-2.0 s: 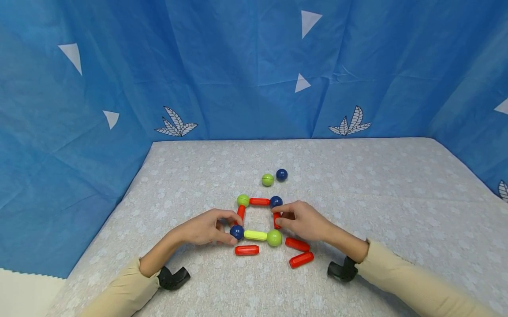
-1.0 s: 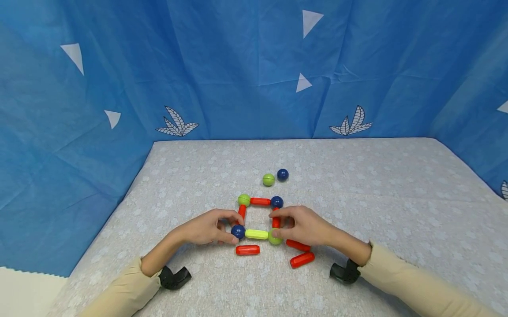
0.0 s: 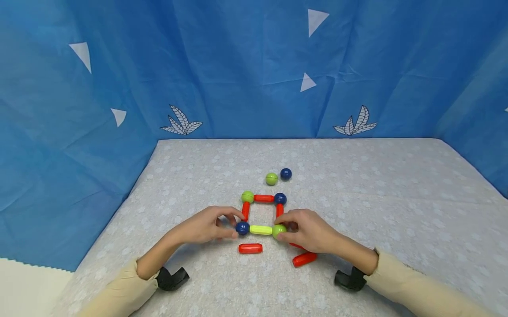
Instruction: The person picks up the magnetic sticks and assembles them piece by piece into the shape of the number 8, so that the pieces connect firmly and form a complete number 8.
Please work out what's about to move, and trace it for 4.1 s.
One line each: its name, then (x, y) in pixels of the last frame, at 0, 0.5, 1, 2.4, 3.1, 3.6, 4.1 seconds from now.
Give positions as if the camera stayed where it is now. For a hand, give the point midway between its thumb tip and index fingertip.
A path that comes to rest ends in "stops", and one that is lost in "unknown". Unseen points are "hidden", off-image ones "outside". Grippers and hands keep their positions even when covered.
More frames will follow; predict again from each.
red magnetic stick: (251, 248) (251, 249) (243, 243) stops
left hand: (240, 232) (249, 250) (240, 246) (242, 244) (245, 245) (244, 246) (251, 211)

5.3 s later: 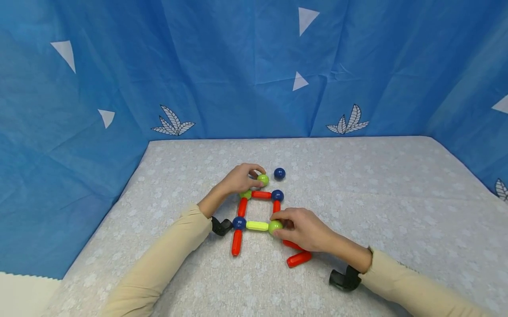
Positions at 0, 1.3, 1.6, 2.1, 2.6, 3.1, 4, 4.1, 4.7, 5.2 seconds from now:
green magnetic ball: (263, 180) (247, 195) (234, 223) (231, 260) (233, 265) stops
left hand: (265, 181) (245, 194) (233, 223) (230, 261) (232, 268) (233, 267) stops
right hand: (270, 231) (271, 231) (272, 231) (271, 231) (271, 231) (271, 231) (273, 230) (273, 229) (293, 242) (298, 265)

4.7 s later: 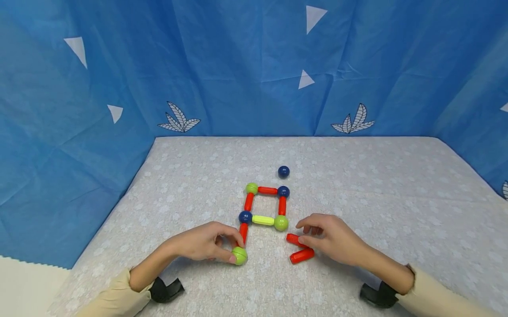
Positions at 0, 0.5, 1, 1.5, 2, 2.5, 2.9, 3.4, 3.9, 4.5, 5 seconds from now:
red magnetic stick: (302, 255) (302, 256) (301, 256) (291, 259) (267, 258) (260, 258) stops
right hand: (296, 238) (301, 261) (301, 263) (290, 265) (266, 265) (260, 264) (259, 264) (264, 243) (285, 174) stops

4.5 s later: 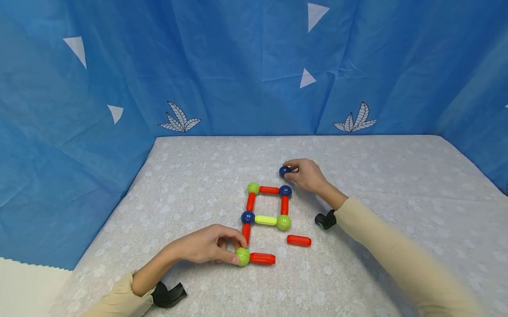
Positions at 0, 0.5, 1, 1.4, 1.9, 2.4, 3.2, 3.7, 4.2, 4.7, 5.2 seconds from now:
blue magnetic ball: (285, 172) (285, 172) (285, 172) (289, 192) (291, 236) (286, 255) (283, 260) stops
right hand: (284, 171) (284, 171) (285, 171) (289, 193) (290, 241) (284, 260) (281, 266) (281, 266) (296, 238) stops

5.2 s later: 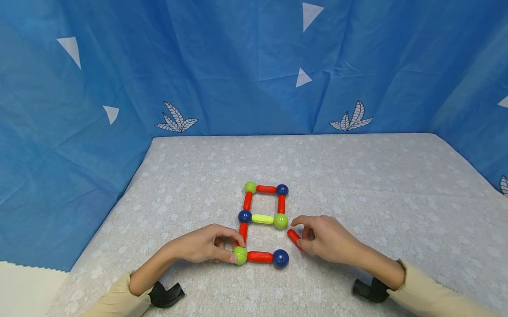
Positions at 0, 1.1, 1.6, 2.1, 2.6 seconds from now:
red magnetic stick: (296, 240) (291, 238) (286, 239) stops
right hand: (295, 239) (293, 237) (282, 238) (281, 238) (278, 239)

